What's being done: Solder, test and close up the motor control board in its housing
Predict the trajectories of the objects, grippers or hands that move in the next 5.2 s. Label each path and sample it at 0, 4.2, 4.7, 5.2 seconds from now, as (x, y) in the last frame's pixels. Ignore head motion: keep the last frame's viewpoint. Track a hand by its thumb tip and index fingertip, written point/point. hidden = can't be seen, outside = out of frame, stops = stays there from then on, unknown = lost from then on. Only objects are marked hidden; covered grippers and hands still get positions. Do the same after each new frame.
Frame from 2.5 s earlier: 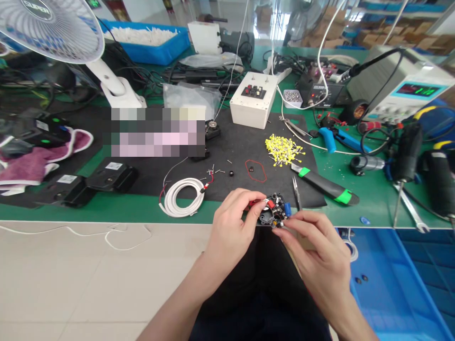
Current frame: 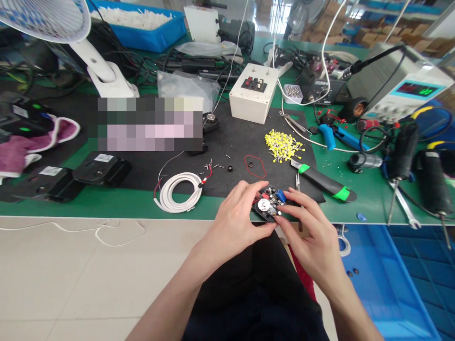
black electric screwdriver: (433, 182) hidden hidden (332, 169)
left hand: (272, 220)/(270, 186) (275, 206)/(277, 193) stops

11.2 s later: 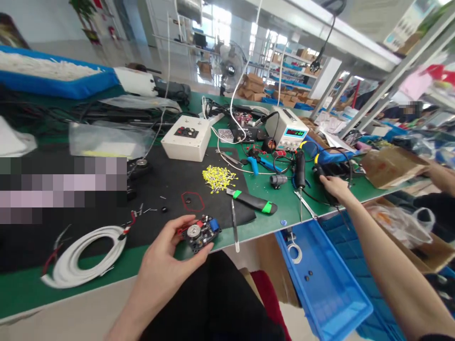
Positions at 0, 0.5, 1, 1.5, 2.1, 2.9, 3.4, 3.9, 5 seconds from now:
circuit board with red and blue components: (205, 229) (158, 291) (150, 327) outside outside outside outside outside outside
black housing with round silver motor: (200, 236) (167, 302) outside (204, 340) outside outside outside outside outside
metal tweezers: (235, 224) (235, 224) (245, 221) outside outside hidden hidden hidden (292, 204)
left hand: (209, 244)/(194, 221) (142, 324)/(163, 279) outside/(171, 324) outside/(220, 331) outside outside outside outside outside

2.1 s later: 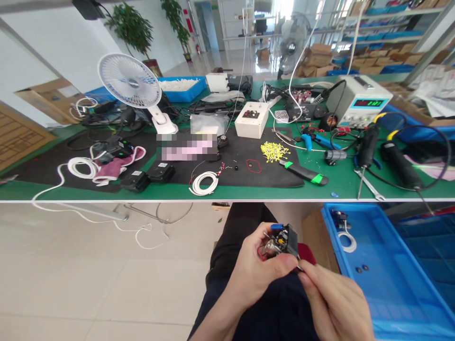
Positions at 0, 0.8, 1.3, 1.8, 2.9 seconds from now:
circuit board with red and blue components: (276, 239) (283, 243) (280, 236) (279, 238) (260, 224)
black housing with round silver motor: (282, 243) (287, 248) (285, 241) (283, 244) (260, 235)
metal tweezers: (299, 268) hidden hidden hidden (346, 176)
left hand: (300, 264)/(291, 238) (313, 275)/(295, 246) (306, 259)/(290, 239) (307, 271)/(289, 239) (283, 249)/(255, 206)
right hand: (306, 282)/(297, 271) (305, 282)/(300, 282) (302, 273)/(297, 263) (301, 275)/(294, 270) (343, 191)/(345, 183)

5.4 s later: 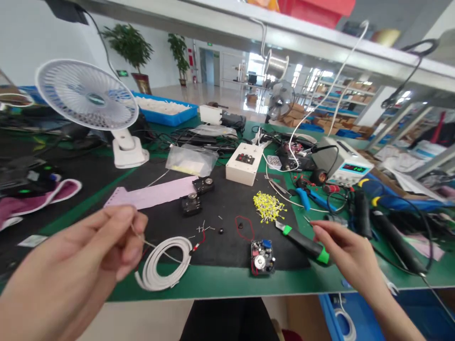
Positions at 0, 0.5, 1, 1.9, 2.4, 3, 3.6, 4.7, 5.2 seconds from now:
metal tweezers: (310, 223) (318, 232) stops
silver solder wire: hidden hidden (207, 250) (208, 273) (208, 274) (209, 273) (215, 278) stops
black-handled soldering iron: (315, 150) hidden hidden (332, 264) (331, 263) (330, 262) (336, 268) stops

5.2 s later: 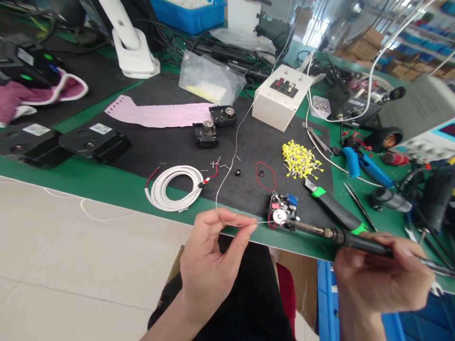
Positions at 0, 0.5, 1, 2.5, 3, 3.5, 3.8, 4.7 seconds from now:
silver solder wire: (220, 216) (224, 216) (227, 216) (209, 210) stops
black-handled soldering iron: (360, 242) (361, 243) (360, 243) (367, 239) (370, 223) (325, 180) (325, 181) (372, 203)
left hand: (250, 229)/(234, 220) (251, 230)/(238, 221) (253, 230)/(240, 222) (269, 233)/(275, 228) (273, 232)/(280, 228) (281, 225)/(290, 221) (282, 224)/(295, 218) (277, 234)/(285, 234)
right hand: (399, 253)/(393, 254) (397, 253)/(389, 255) (396, 252)/(389, 253) (401, 252)/(395, 249) (426, 251)/(406, 227) (305, 222)/(329, 205) (301, 223)/(327, 207) (433, 235)/(398, 209)

